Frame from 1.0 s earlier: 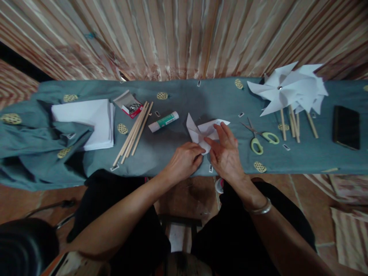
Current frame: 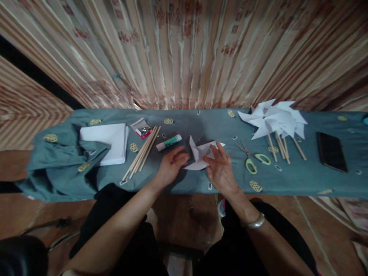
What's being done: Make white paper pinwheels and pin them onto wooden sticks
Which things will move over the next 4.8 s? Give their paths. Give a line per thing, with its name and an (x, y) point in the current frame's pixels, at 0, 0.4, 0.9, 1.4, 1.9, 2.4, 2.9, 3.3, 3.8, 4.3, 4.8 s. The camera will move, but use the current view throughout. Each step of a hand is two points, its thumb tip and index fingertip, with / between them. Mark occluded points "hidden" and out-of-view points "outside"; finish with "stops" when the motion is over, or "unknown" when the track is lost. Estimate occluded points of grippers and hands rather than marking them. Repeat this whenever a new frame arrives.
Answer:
left hand: (189, 157)/(187, 150) (193, 153)/(199, 156) (186, 148)/(201, 154) (196, 158)/(199, 155) (201, 163)/(196, 159) (200, 163)/(196, 157) (196, 158)/(192, 152) (199, 161)/(195, 156) stops
right hand: (209, 165)/(202, 160) (210, 163)/(202, 159) (208, 163)/(201, 159) (193, 181)/(198, 158) (199, 180)/(196, 160) (202, 179)/(197, 161) (210, 161)/(209, 155) (198, 162)/(199, 158) (195, 159)/(199, 156) stops

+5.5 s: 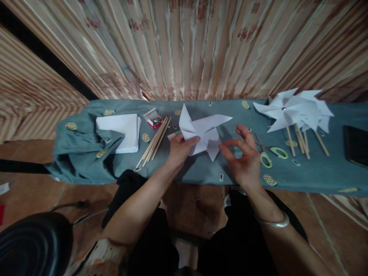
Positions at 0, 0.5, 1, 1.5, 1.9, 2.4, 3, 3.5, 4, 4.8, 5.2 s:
white paper pinwheel: (201, 135) (203, 137) (203, 136) (204, 137) (204, 138) (204, 138) (202, 137) (210, 146) (214, 146) (220, 148) (222, 146)
left hand: (202, 138)/(198, 134) (205, 139)/(200, 136) (205, 139)/(200, 137) (206, 140)/(200, 137) (206, 140)/(200, 137) (206, 141)/(200, 138) (205, 139)/(199, 137) (211, 149)/(207, 144) (214, 149)/(210, 146) (222, 152)/(218, 148) (220, 151)/(217, 149)
right hand: (220, 146)/(221, 148) (206, 150)/(207, 150) (209, 150)/(208, 151) (209, 149)/(210, 151) (209, 149)/(209, 151) (209, 149)/(209, 152) (209, 150)/(210, 153) (216, 151)/(216, 147) (213, 150)/(216, 149) (218, 150)/(218, 145) (219, 149)/(219, 143)

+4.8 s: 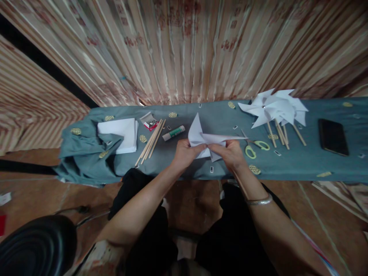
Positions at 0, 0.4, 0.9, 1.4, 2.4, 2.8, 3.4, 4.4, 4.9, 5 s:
white paper pinwheel: (206, 143) (208, 141) (196, 131) (176, 119) (139, 111) (168, 115) (178, 120) (184, 125) (194, 131) (194, 131)
left hand: (208, 146)/(205, 143) (206, 145)/(204, 144) (198, 133)/(194, 132) (174, 120)/(172, 120) (142, 110)/(141, 110) (171, 115)/(168, 115) (180, 122)/(177, 120) (186, 127)/(183, 126) (195, 133)/(194, 133) (195, 134)/(194, 133)
right hand: (204, 144)/(205, 141) (205, 143)/(206, 139) (224, 128)/(220, 133) (194, 135)/(196, 134) (183, 125)/(182, 128) (202, 144)/(202, 146) (203, 142)/(201, 144) (207, 142)/(205, 144) (197, 137)/(197, 138) (197, 136)/(197, 137)

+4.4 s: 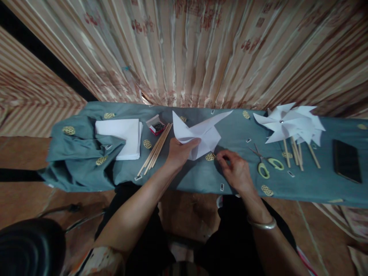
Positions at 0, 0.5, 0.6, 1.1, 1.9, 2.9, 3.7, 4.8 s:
white paper pinwheel: (200, 136) (210, 145) (210, 145) (209, 147) (209, 147) (209, 149) (208, 149) (213, 158)
small metal thumbtack: hidden (213, 149) (213, 150) (212, 150) (211, 150) (212, 152) (212, 153) (215, 159)
left hand: (202, 140)/(197, 137) (211, 148)/(209, 146) (211, 149)/(208, 147) (210, 150)/(208, 147) (209, 151)/(206, 147) (211, 154)/(209, 148) (212, 154)/(206, 151) (216, 161)/(209, 155)
right hand: (220, 157)/(217, 158) (214, 153)/(213, 153) (214, 152)/(213, 152) (214, 152)/(213, 153) (213, 152)/(213, 153) (213, 153)/(213, 153) (213, 154)/(217, 143) (215, 161)/(225, 137)

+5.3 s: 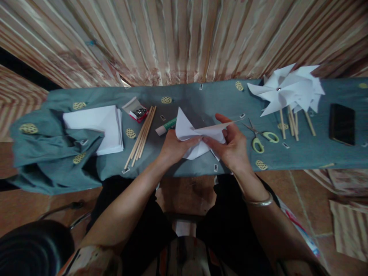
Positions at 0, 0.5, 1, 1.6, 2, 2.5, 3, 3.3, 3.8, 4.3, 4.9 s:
left hand: (202, 138)/(195, 137) (200, 136)/(195, 137) (201, 136)/(198, 134) (200, 136)/(197, 135) (198, 136)/(199, 133) (196, 137)/(198, 136) (195, 138)/(197, 138) (194, 138)/(198, 138) (197, 137)/(199, 136) (199, 138)/(200, 135) (201, 138)/(199, 136)
right hand: (202, 138)/(212, 116) (201, 137)/(211, 119) (200, 137)/(211, 119) (200, 137)/(209, 122) (199, 137)/(208, 123) (200, 138)/(205, 129) (200, 140)/(204, 131) (198, 139)/(204, 131) (198, 138)/(204, 130) (198, 136)/(204, 127) (204, 136)/(209, 127)

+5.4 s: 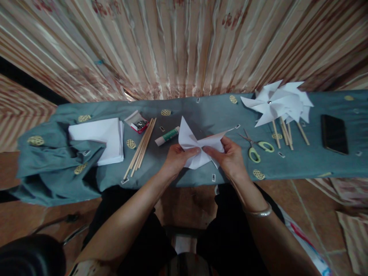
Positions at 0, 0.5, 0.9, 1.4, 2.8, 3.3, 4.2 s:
white paper pinwheel: (201, 147) (202, 149) (199, 150) (204, 149) (203, 150) (204, 151) (234, 157)
wooden stick: hidden hidden hidden hidden (150, 142) (154, 135) (209, 151)
left hand: (203, 150)/(198, 147) (202, 152)/(196, 142) (201, 153)/(197, 146) (168, 135)/(170, 129) (151, 141)/(151, 141) (153, 137)/(156, 133) (201, 156)/(199, 165)
right hand: (202, 148)/(207, 143) (205, 148)/(208, 142) (202, 152)/(205, 145) (207, 148)/(212, 141) (206, 150)/(209, 144) (207, 151)/(210, 142) (241, 159)/(241, 149)

